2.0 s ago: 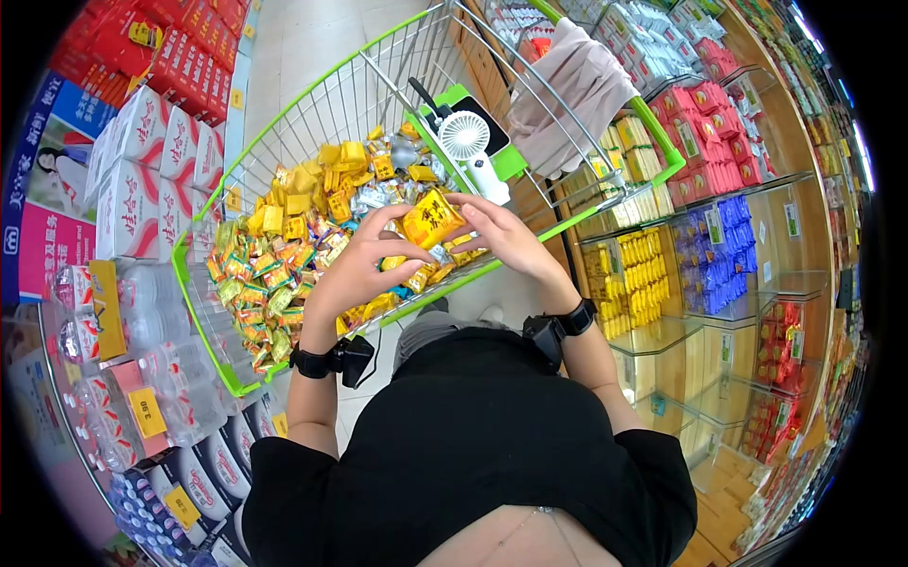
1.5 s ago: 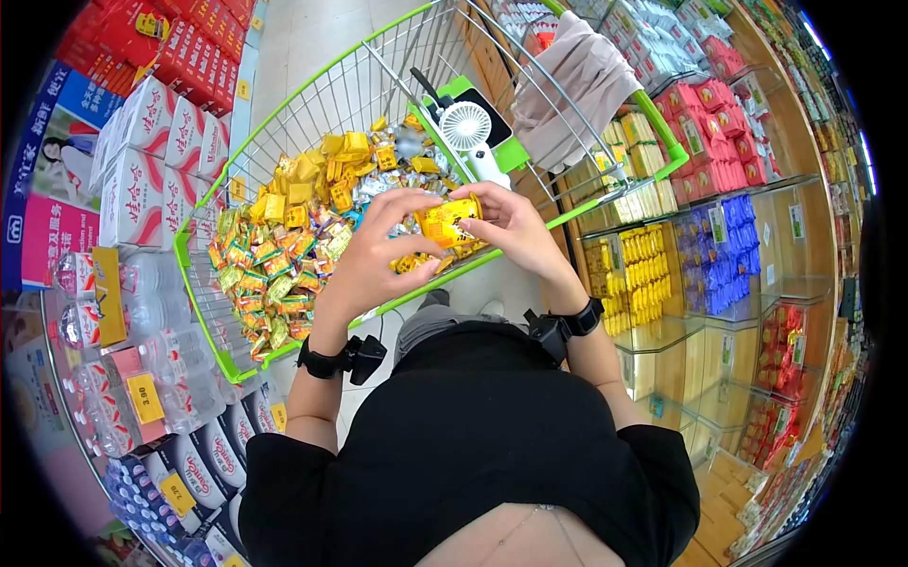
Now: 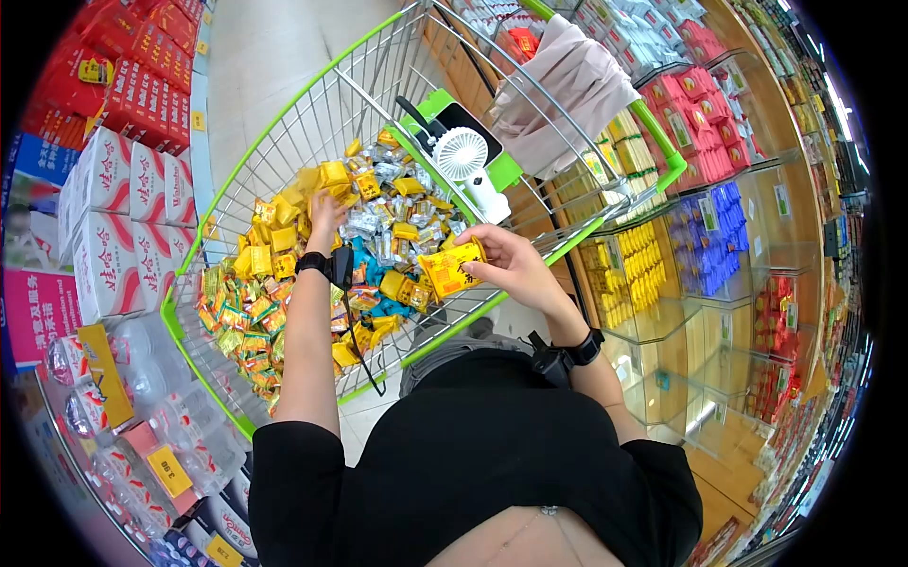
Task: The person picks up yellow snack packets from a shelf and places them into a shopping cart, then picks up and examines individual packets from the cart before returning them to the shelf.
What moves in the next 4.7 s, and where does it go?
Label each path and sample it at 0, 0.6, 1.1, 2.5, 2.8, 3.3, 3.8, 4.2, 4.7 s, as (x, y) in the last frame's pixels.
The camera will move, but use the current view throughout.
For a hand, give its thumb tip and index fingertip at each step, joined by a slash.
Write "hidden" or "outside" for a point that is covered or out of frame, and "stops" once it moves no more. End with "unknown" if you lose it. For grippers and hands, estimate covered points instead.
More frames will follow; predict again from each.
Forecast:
yellow snack packet: (453, 268) (466, 272) (488, 287) (672, 298) (688, 321) (691, 335) (703, 321) (675, 300) (641, 297)
yellow snack packet: hidden (329, 193) (323, 156) (667, 321) (679, 335) (686, 344) (699, 325) (672, 303) (637, 300)
left hand: (329, 192)/(328, 187) (319, 195)/(322, 188) (325, 182)/(328, 166) (654, 340)/(664, 334) (665, 347)/(672, 343) (675, 353)/(679, 350) (696, 320)/(710, 298) (668, 302)/(684, 289) (636, 301)/(648, 290)
right hand: (468, 264)/(458, 242) (481, 269)/(475, 245) (506, 286)/(499, 260) (699, 316)/(684, 298) (683, 350)/(695, 320) (683, 357)/(696, 337) (698, 335)/(710, 327) (668, 309)/(680, 302) (631, 306)/(641, 300)

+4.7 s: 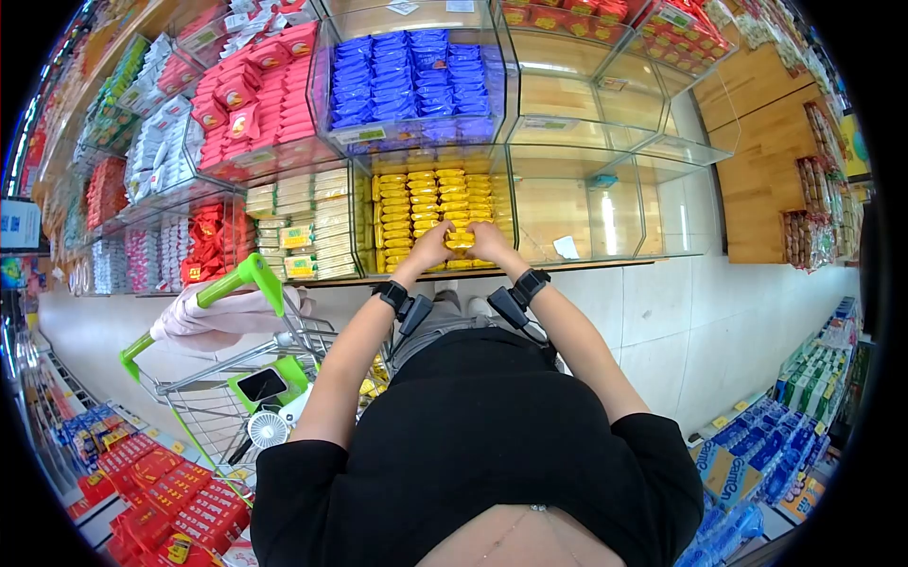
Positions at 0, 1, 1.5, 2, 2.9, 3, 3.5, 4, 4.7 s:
left hand: (456, 254)/(451, 229) (454, 257)/(448, 259) (463, 266)/(461, 261) (476, 257)/(461, 267) (474, 259)/(465, 268) (472, 256)/(467, 265) (453, 240)/(456, 236) (425, 252)/(430, 240) (421, 370)/(422, 355)
right hand: (465, 253)/(468, 227) (467, 248)/(475, 226) (467, 246)/(474, 227) (468, 232)/(471, 234) (464, 214)/(458, 205) (465, 220)/(461, 210) (465, 217)/(455, 202) (474, 223)/(461, 211) (460, 328)/(444, 323)

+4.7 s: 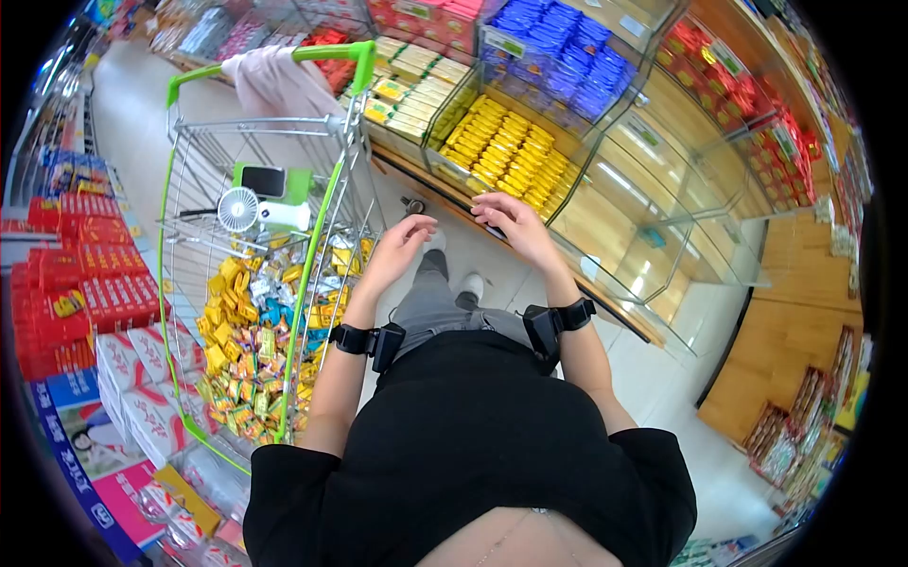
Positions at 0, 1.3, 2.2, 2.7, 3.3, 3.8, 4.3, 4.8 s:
yellow snack packet: hidden hidden hidden hidden (225, 341) (216, 311) (224, 313) (231, 302)
left hand: (424, 228)/(434, 219) (242, 312)/(251, 309) (234, 342)/(219, 342) (234, 342)/(225, 339) (229, 329)/(230, 328) (222, 332)/(220, 326) (224, 339)/(219, 327) (198, 322)/(191, 310)
right hand: (489, 207)/(477, 197) (261, 294)/(260, 294) (244, 312)/(245, 310) (243, 319)/(244, 317) (252, 317)/(251, 315) (238, 293)/(245, 298) (231, 309)/(225, 294) (230, 298)/(223, 282)

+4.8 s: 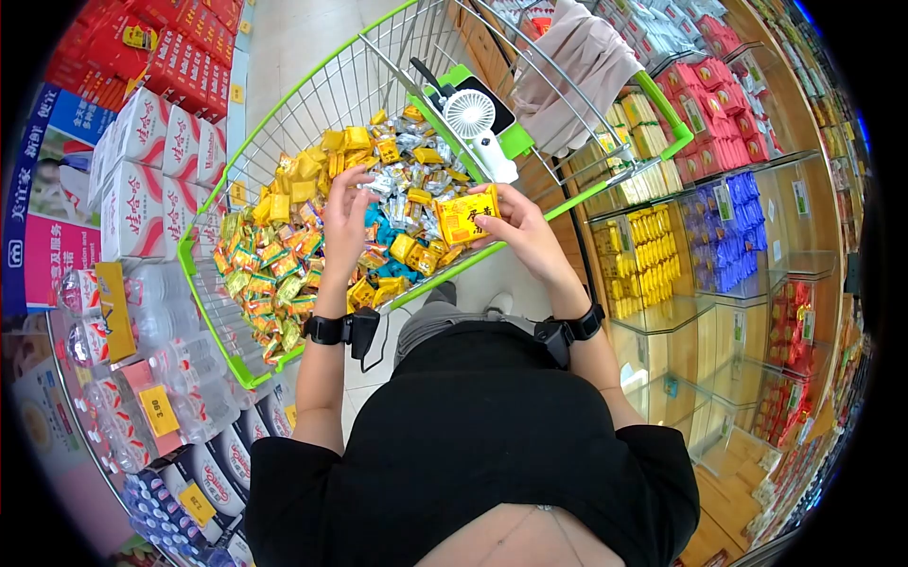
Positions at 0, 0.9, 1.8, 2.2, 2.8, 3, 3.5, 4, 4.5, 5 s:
yellow snack packet: (468, 217) (451, 196) (471, 198) (496, 206) (570, 237) (594, 247) (629, 267) (664, 287) (700, 337) (715, 351)
yellow snack packet: hidden hidden (345, 178) (324, 131) (533, 156) (593, 194) (650, 251) (667, 284) (693, 340) (708, 354)
left hand: (366, 187)/(365, 166) (348, 185)/(344, 179) (347, 175)/(351, 169) (323, 134)/(330, 120) (531, 194)/(545, 164) (576, 234)/(606, 200) (628, 273)/(644, 233) (659, 303)/(684, 278) (682, 347)/(710, 337) (701, 353)/(724, 348)
right hand: (479, 216)/(471, 188) (462, 192)/(459, 170) (482, 198)/(483, 175) (509, 209)/(505, 182) (584, 242)/(582, 213) (607, 251)/(604, 225) (641, 266)/(639, 239) (674, 289)/(673, 266) (707, 336)/(700, 319) (702, 358)/(713, 344)

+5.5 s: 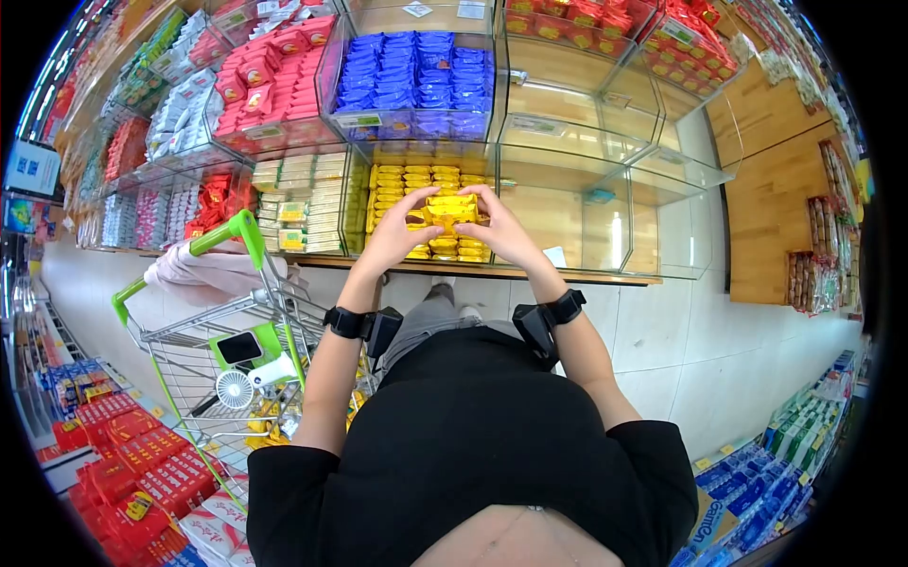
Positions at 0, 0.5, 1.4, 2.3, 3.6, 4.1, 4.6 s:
yellow snack packet: (451, 203) (439, 209) (438, 221) stops
yellow snack packet: (451, 215) (438, 216) (438, 228) stops
left hand: (441, 228)/(439, 189) (437, 235)/(435, 210) (435, 248)/(441, 236) (436, 242)/(441, 239) (441, 255)/(439, 253) (446, 253)/(438, 252) (435, 240)/(433, 245)
right hand: (459, 223)/(463, 191) (450, 233)/(455, 209) (461, 246)/(455, 230) (459, 255)/(457, 240) (447, 254)/(460, 250) (446, 256)/(463, 251) (452, 230)/(461, 229)

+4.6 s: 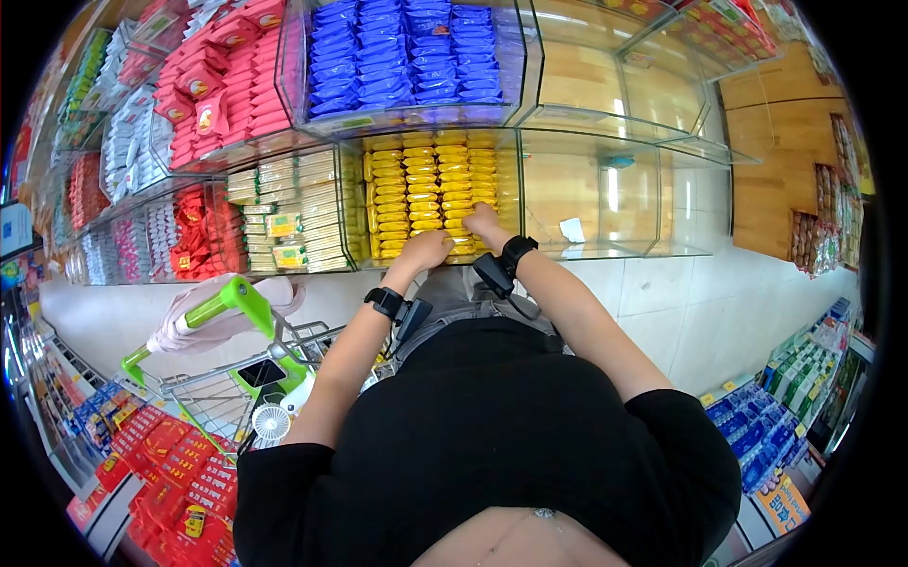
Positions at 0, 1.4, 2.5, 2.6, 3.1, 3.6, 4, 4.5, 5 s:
left hand: (450, 237)/(447, 238) (423, 205)/(426, 198) (413, 233)/(413, 222) (414, 238)/(413, 227) (413, 262)/(413, 249) (398, 277)/(401, 266) (394, 274)/(398, 263) (393, 261)/(397, 250) (388, 255)/(392, 244)
right hand: (465, 217)/(473, 212) (464, 157)/(462, 155) (463, 189)/(463, 193) (468, 192)/(467, 195) (443, 219)/(472, 201) (441, 210)/(472, 196) (437, 206)/(463, 206) (443, 191)/(466, 200) (444, 173)/(467, 186)

